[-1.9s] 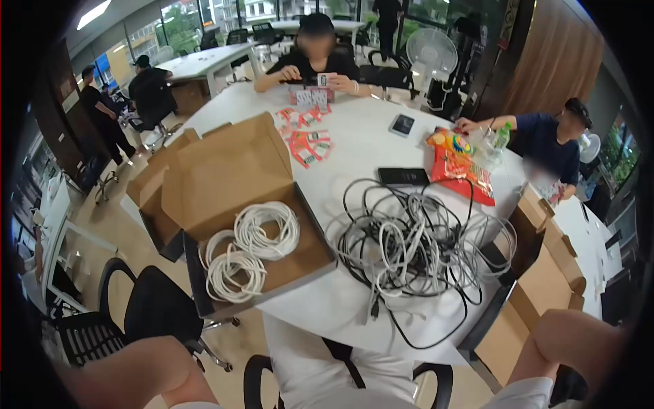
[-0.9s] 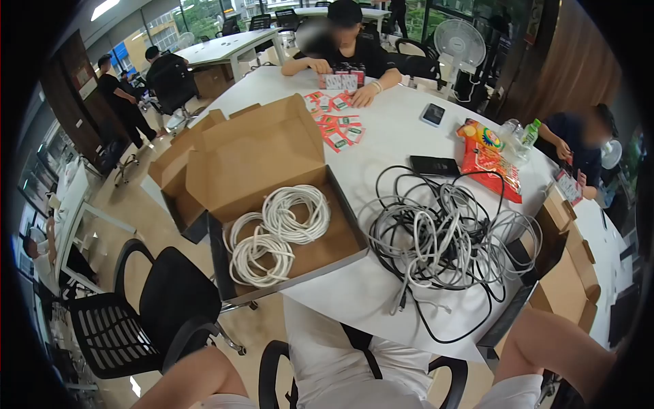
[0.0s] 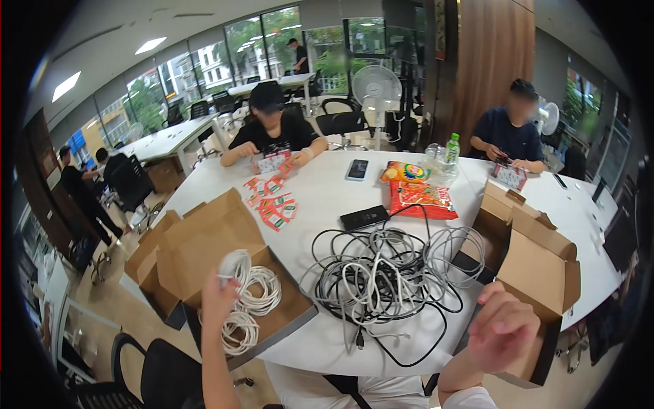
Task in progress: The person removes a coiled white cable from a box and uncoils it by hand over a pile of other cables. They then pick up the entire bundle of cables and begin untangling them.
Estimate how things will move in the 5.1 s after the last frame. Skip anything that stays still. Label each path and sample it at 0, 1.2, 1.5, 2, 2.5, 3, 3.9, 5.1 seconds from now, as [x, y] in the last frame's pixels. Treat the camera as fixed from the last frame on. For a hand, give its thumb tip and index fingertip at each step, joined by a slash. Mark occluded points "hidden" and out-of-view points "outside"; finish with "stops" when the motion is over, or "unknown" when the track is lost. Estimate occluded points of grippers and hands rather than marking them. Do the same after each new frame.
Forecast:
coiled white cable: [235, 270] [373, 211] [405, 252] [371, 224] [347, 211] [361, 210] [375, 231] [396, 243]
left hand: [234, 279]/[233, 276] [364, 223]/[360, 222] [410, 258]/[404, 254] [364, 221]/[365, 223] [318, 209]/[323, 211] [346, 212]/[345, 201] [376, 241]/[371, 227] [396, 248]/[394, 228]
right hand: [537, 330]/[490, 334] [408, 234]/[407, 219] [396, 256]/[399, 245] [403, 255]/[405, 237] [382, 245]/[390, 216] [423, 229]/[406, 240] [401, 244]/[395, 230] [417, 267]/[409, 220]

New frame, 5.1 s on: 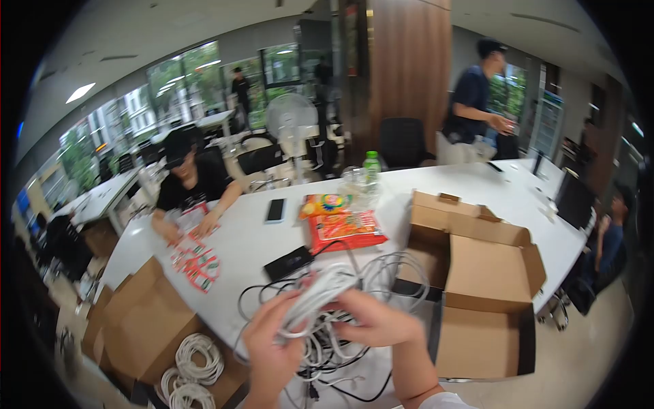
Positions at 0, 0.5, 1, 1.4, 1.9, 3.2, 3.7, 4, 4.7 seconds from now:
coiled white cable: [317, 299] [358, 270] [358, 269] [345, 273] [228, 283] [143, 299] [145, 297] [145, 298] [145, 304]
black smartphone: [288, 264] [288, 264] [288, 264] [288, 264] [288, 264] [282, 267] [281, 266] [280, 266] [270, 267]
left hand: [304, 320]/[297, 299] [369, 345]/[344, 307] [376, 362]/[380, 332] [357, 345]/[331, 301] [253, 301]/[248, 287] [151, 332]/[139, 311] [152, 336]/[141, 306] [152, 338]/[140, 306] [155, 333]/[142, 310]
right hand: [338, 331]/[314, 284] [362, 273]/[358, 257] [370, 266]/[365, 253] [363, 312]/[355, 299] [253, 245]/[265, 244] [307, 269]/[292, 253] [306, 269]/[291, 252] [303, 272]/[286, 249] [277, 268]/[271, 260]

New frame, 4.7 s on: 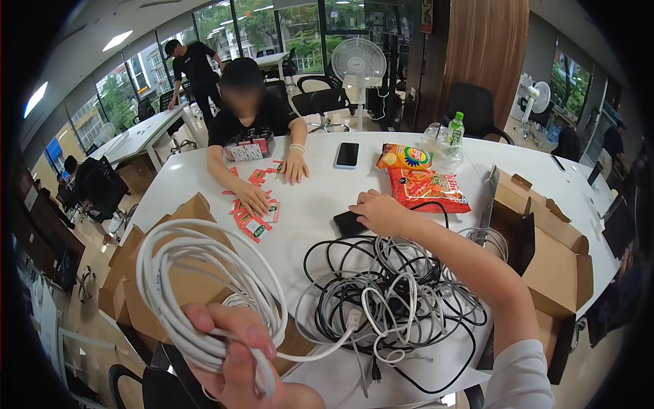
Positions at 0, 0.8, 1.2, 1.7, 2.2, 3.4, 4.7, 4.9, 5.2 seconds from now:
coiled white cable: [208, 294] [192, 304] [210, 297] [215, 297] [216, 297] [228, 293] [228, 292] [234, 289] [282, 255]
left hand: [232, 349]/[200, 304] [229, 351]/[195, 312] [247, 349]/[213, 310] [246, 345]/[214, 311] [247, 345]/[212, 307] [276, 339]/[237, 298] [270, 334]/[233, 293] [275, 321]/[242, 284] [312, 262]/[283, 248]
right hand: [360, 222]/[354, 212] [383, 228]/[368, 205] [384, 229]/[368, 205] [385, 228]/[369, 206] [381, 219]/[365, 201] [382, 217]/[367, 197] [380, 227]/[367, 207] [374, 223]/[365, 203] [359, 194]/[347, 187]

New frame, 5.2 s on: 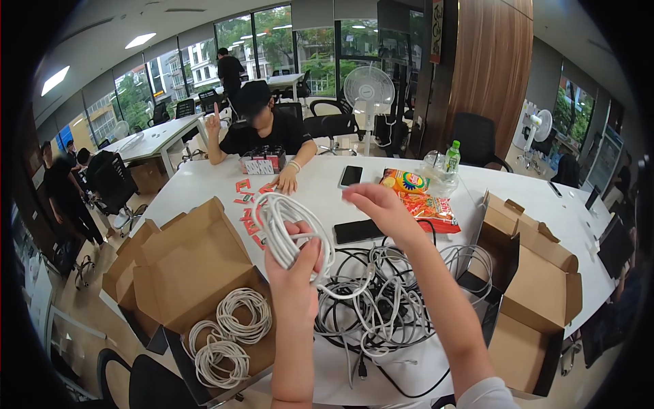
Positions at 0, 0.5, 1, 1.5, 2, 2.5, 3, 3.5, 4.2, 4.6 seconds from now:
coiled white cable: [292, 237] [305, 248] [296, 238] [249, 247] [269, 239] [301, 247] [370, 255] [412, 286] [394, 272] [390, 272]
left hand: [314, 244]/[293, 232] [319, 242]/[300, 246] [342, 252]/[333, 231] [281, 244]/[273, 223] [307, 250]/[306, 239] [324, 249]/[300, 268] [388, 271]/[373, 284] [426, 316]/[415, 319] [409, 289]/[399, 291] [330, 248]/[358, 260]
right hand: [354, 202]/[346, 198] [360, 304]/[367, 284] [421, 236]/[419, 234] [430, 277]/[414, 278] [410, 282]/[405, 279] [442, 281]/[436, 272] [419, 287]/[409, 271] [386, 295]/[379, 267] [384, 295]/[367, 269] [440, 247]/[429, 231]

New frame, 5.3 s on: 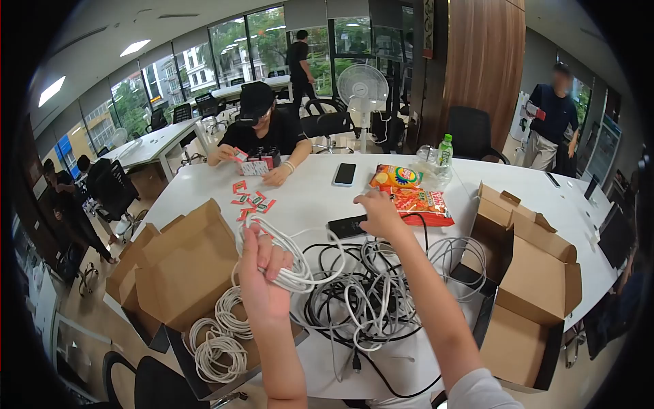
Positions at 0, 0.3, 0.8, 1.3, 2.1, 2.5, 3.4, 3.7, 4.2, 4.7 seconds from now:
coiled white cable: [286, 258] [266, 256] [272, 253] [287, 246] [332, 251] [240, 247] [299, 252] [261, 243] [293, 254] [326, 234]
left hand: [243, 232]/[257, 226] [240, 234]/[245, 224] [251, 235]/[254, 226] [253, 229]/[262, 223] [331, 256]/[344, 243] [255, 250]/[269, 233] [254, 266]/[279, 264] [219, 240]/[255, 250] [272, 260]/[322, 240] [305, 266]/[323, 267]
right hand: [364, 225]/[357, 206] [357, 243]/[355, 217] [356, 242]/[358, 218] [324, 200]/[329, 190] [424, 228]/[418, 226] [457, 225]/[460, 208] [452, 219]/[452, 209] [387, 289]/[400, 225] [327, 329]/[316, 303] [406, 234]/[393, 238]

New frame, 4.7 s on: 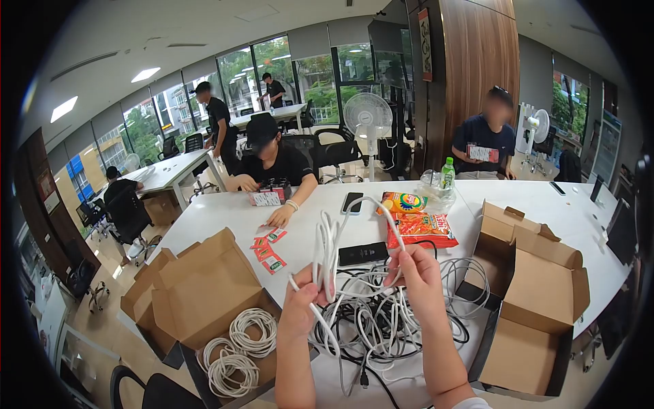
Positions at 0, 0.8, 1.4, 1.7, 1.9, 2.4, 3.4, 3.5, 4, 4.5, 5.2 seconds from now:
coiled white cable: [329, 258] [310, 271] [361, 275] [284, 273] [277, 276] [285, 274] [370, 276] [376, 292] [376, 309] [299, 310] [352, 304]
left hand: [311, 284]/[327, 286] [293, 267]/[307, 244] [362, 310]/[371, 274] [242, 302]/[247, 247] [245, 261]/[262, 245] [231, 272]/[261, 285] [316, 305]/[336, 305] [308, 312]/[329, 306] [225, 282]/[242, 297] [321, 286]/[331, 291] [360, 297]/[363, 297]
right hand: [400, 256]/[390, 259] [345, 313]/[349, 313] [415, 252]/[413, 242] [420, 274]/[414, 270] [405, 285]/[399, 280] [426, 253]/[425, 243] [410, 269]/[408, 254] [423, 260]/[424, 245] [405, 303]/[399, 298] [337, 368]/[326, 351] [343, 381]/[332, 373]

